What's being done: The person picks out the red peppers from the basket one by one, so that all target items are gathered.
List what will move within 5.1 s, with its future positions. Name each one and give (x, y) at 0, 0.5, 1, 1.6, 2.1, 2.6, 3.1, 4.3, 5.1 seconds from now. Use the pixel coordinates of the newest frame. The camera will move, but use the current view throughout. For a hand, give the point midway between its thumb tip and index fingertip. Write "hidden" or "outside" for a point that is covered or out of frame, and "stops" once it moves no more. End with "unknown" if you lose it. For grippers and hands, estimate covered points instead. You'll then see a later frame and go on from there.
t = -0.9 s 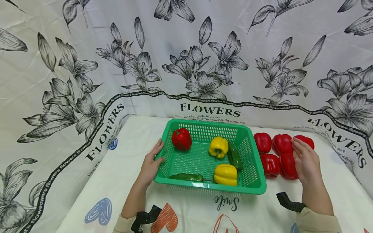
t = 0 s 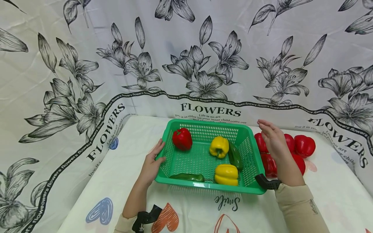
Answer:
right hand: (257, 122) (244, 119) (229, 120) (207, 124) (196, 130) (188, 133) (187, 135) (180, 139) (179, 140)

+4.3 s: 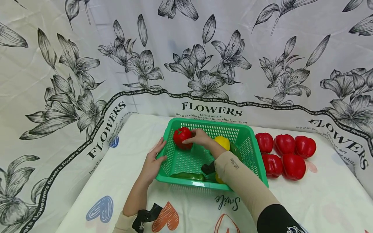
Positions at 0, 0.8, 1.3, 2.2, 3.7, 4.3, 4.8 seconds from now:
red bell pepper: (183, 138) (183, 138) (183, 139) (192, 139) (210, 140) (220, 139) (229, 139)
right hand: (181, 138) (180, 139) (182, 138) (192, 137) (213, 135) (221, 135) (232, 137)

